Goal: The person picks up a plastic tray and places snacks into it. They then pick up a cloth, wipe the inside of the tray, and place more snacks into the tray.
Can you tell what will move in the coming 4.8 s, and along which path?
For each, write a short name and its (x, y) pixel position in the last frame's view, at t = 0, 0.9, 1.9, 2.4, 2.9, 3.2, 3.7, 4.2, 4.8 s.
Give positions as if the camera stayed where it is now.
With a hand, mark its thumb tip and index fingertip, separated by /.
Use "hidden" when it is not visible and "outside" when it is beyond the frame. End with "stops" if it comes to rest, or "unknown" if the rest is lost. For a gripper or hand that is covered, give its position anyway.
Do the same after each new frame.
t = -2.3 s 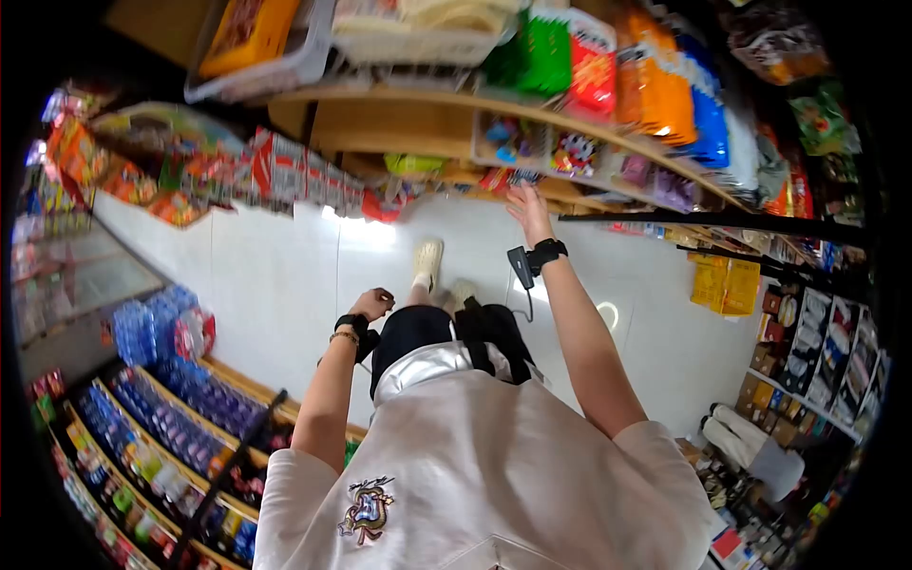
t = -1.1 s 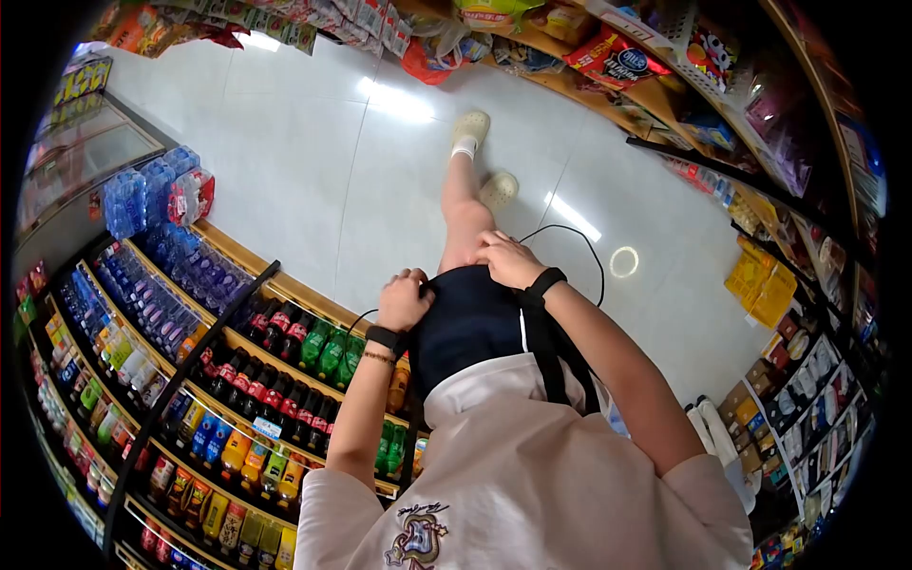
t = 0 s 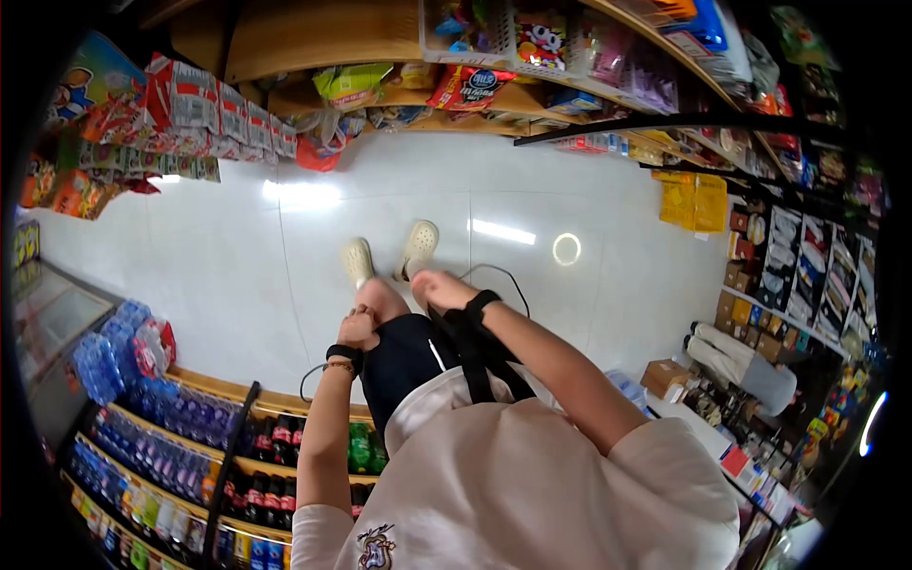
left hand: (370, 329)/(373, 316) (285, 373)/(275, 377) (320, 99)/(301, 57) (383, 359)/(391, 338) (319, 176)/(310, 123) (398, 304)/(384, 282) (350, 264)/(342, 235) (230, 221)/(235, 196) outside
right hand: (432, 289)/(419, 284) (659, 319)/(668, 313) (707, 274)/(700, 268) (217, 301)/(210, 291) (587, 311)/(593, 306) (546, 274)/(541, 281) unknown

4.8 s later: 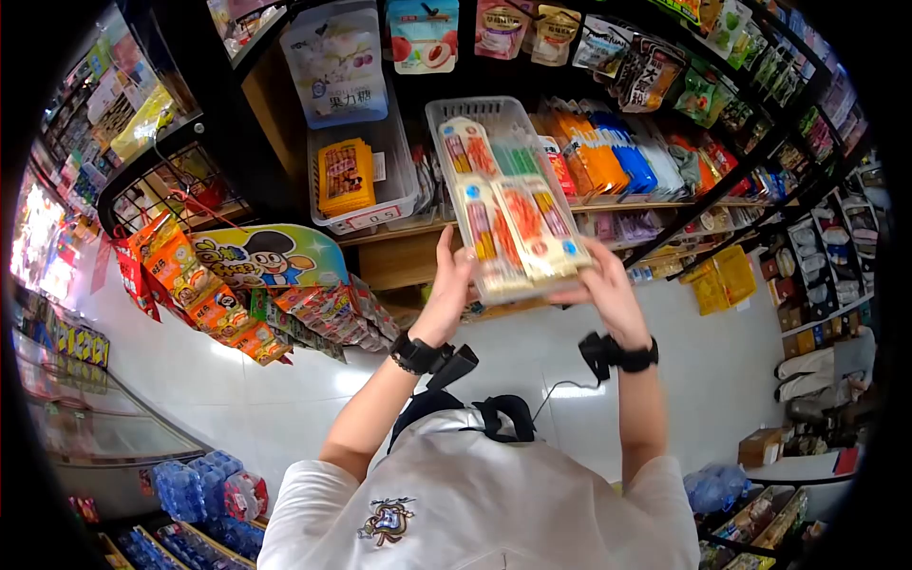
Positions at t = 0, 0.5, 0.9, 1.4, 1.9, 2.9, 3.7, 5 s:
plastic basket of cream-colored snack packs: (504, 197) (540, 337) (462, 304) (457, 273) (463, 264) (459, 253) stops
plastic basket of yellow snack packs: (359, 171) (359, 171) (359, 171) (359, 171) (359, 171) (359, 171) (417, 230) (409, 298)
left hand: (471, 252)/(452, 231) (521, 416)/(516, 348) (452, 363)/(443, 324) (437, 275)/(438, 271) (433, 248)/(437, 249) (401, 321)/(402, 322) (391, 313)/(376, 278) (389, 333)/(386, 330)
right hand: (583, 268)/(569, 239) (593, 414)/(587, 384) (511, 361)/(506, 339) (488, 296)/(486, 275) (488, 277)/(492, 269) (417, 191)/(429, 190) (503, 285)/(493, 262) (450, 332)/(447, 317)

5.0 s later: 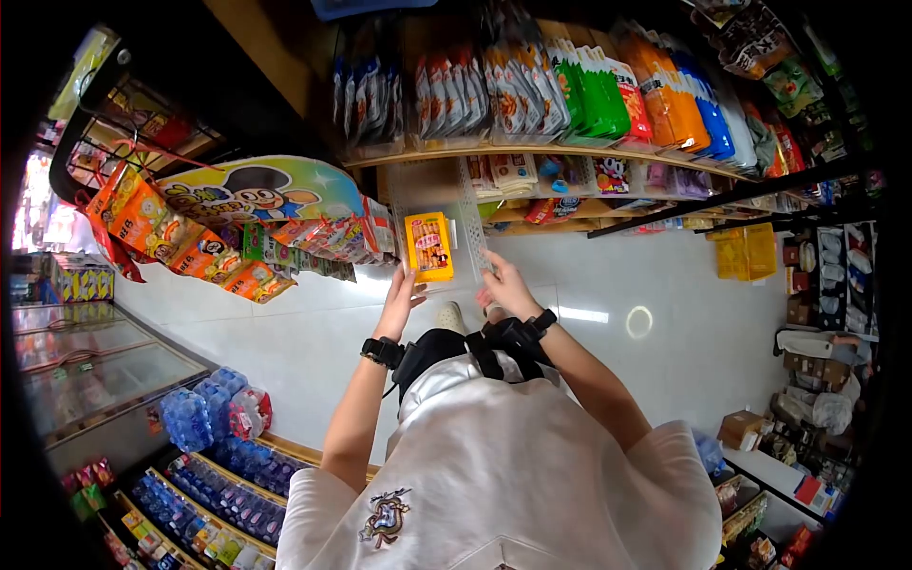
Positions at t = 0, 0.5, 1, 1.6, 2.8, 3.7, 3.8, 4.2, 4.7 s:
plastic basket of yellow snack packs: (437, 228) (428, 206) (424, 194) (422, 186) stops
left hand: (412, 272)/(407, 264) (421, 244)/(428, 245) (426, 229)/(430, 231) (401, 374)/(399, 363) (366, 363)/(364, 356) (386, 396)/(385, 388) (394, 401)/(393, 395) (388, 417)/(389, 413) (441, 421)/(438, 410)
right hand: (483, 273)/(479, 252) (460, 228)/(456, 228) (654, 337)/(666, 335) (664, 333)/(680, 331) (699, 385)/(717, 395) (618, 370)/(625, 366) (504, 422)/(496, 420) (565, 446)/(564, 441) (516, 440)/(520, 430)

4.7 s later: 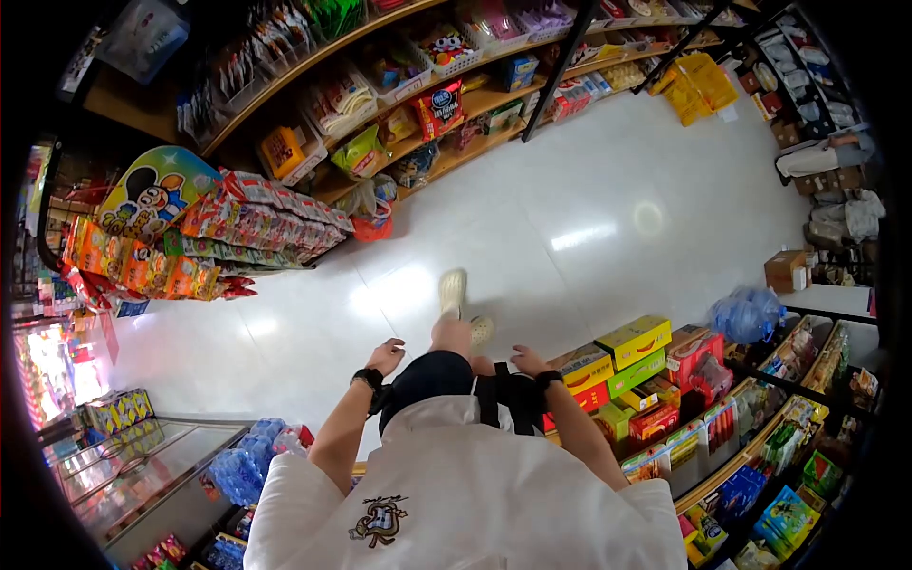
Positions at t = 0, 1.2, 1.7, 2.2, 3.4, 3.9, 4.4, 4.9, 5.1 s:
left hand: (403, 352)/(401, 344) (409, 375)/(409, 371) (334, 302)/(333, 311) (701, 93)/(713, 100) (400, 129)/(381, 136) (201, 109)/(191, 143) (211, 90)/(194, 129) (280, 15)/(239, 28) outside
right hand: (509, 352)/(512, 340) (396, 347)/(391, 342) (736, 189)/(742, 191) (684, 234)/(686, 234) (556, 140)/(542, 140) (476, 125)/(466, 127) (480, 122)/(471, 124) (491, 126)/(484, 127) (498, 120)/(490, 121)

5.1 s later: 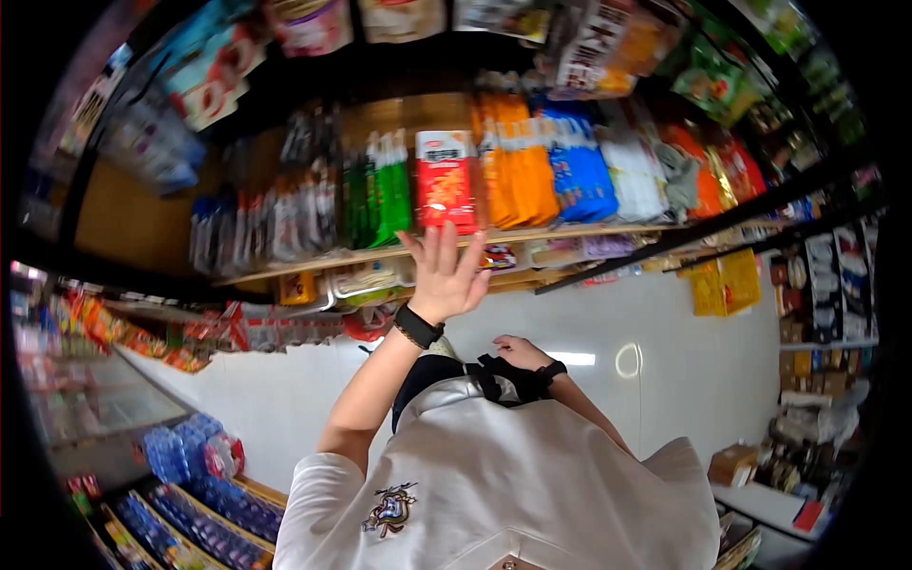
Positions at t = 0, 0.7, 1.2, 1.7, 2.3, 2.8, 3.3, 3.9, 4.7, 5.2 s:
gray-green cloth: (680, 178) (680, 178) (680, 178) (713, 199) (717, 305) (697, 296) (640, 268) (661, 289) (734, 357) (710, 361)
clear perforated plastic tray: hidden (662, 239) (662, 239) (662, 239) (662, 239) (662, 239) (646, 238) (668, 250) (710, 322) (677, 326)
gold snack packet: hidden hidden (674, 244) (674, 244) (674, 244) (674, 244) (674, 244) (677, 267) (730, 354) (716, 361)
left hand: (479, 265)/(460, 224) (553, 318)/(562, 304) (694, 230)/(704, 213) (722, 228)/(729, 207) (736, 304)/(741, 285) (659, 305)/(659, 297) (650, 329)/(649, 320) (663, 307)/(651, 302) (689, 339)/(683, 339) (666, 347)/(661, 348)
right hand: (500, 351)/(495, 342) (611, 365)/(607, 359) (669, 320)/(663, 308) (715, 319)/(708, 306) (738, 299)/(725, 288) (713, 285)/(707, 277) (656, 243)/(642, 251) (675, 269)/(666, 274) (738, 345)/(737, 347) (710, 357)/(705, 349)

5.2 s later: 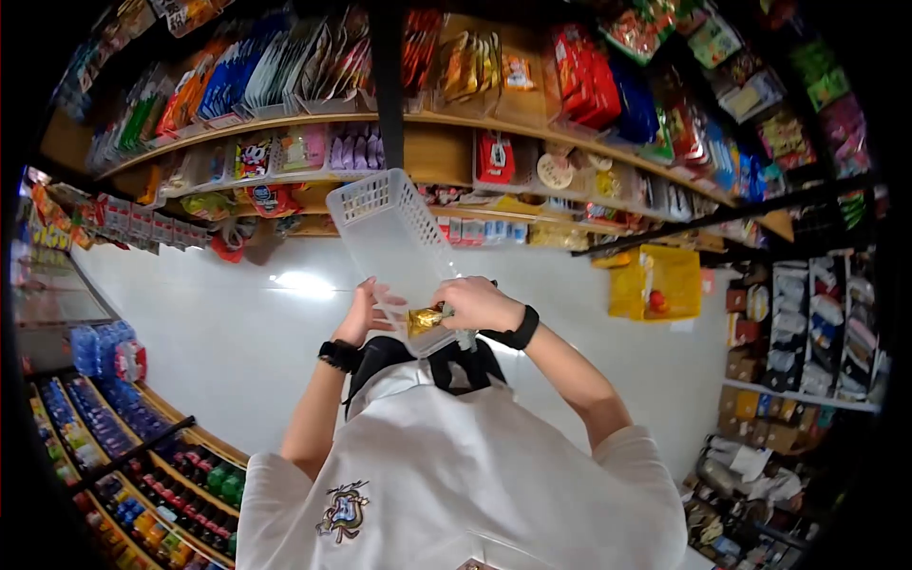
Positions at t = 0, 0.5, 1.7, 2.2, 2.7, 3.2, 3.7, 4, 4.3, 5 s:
gray-green cloth: (466, 331) (526, 185) (336, 357) (287, 355) (271, 289) (313, 353) (224, 231) (312, 301) (316, 306) (241, 295)
clear perforated plastic tray: (399, 259) (346, 284) (274, 310) (283, 362) (266, 307) (215, 332) (235, 285) (212, 300) (222, 302) (219, 373)
left hand: (365, 279)/(387, 289) (328, 322)/(349, 313) (335, 367)/(254, 362) (329, 396)/(258, 412) (325, 360)/(249, 350) (291, 371)/(223, 399) (279, 336)/(209, 345) (272, 348)/(208, 382) (268, 348)/(219, 361) (237, 406)/(212, 394)
right hand: (448, 320)/(444, 305) (520, 151)/(533, 152) (355, 348)/(336, 343) (324, 346)/(310, 349) (293, 300)/(272, 281) (338, 346)/(319, 354) (258, 253)/(241, 248) (342, 311)/(323, 313) (347, 309)/(327, 315) (282, 307)/(262, 298)

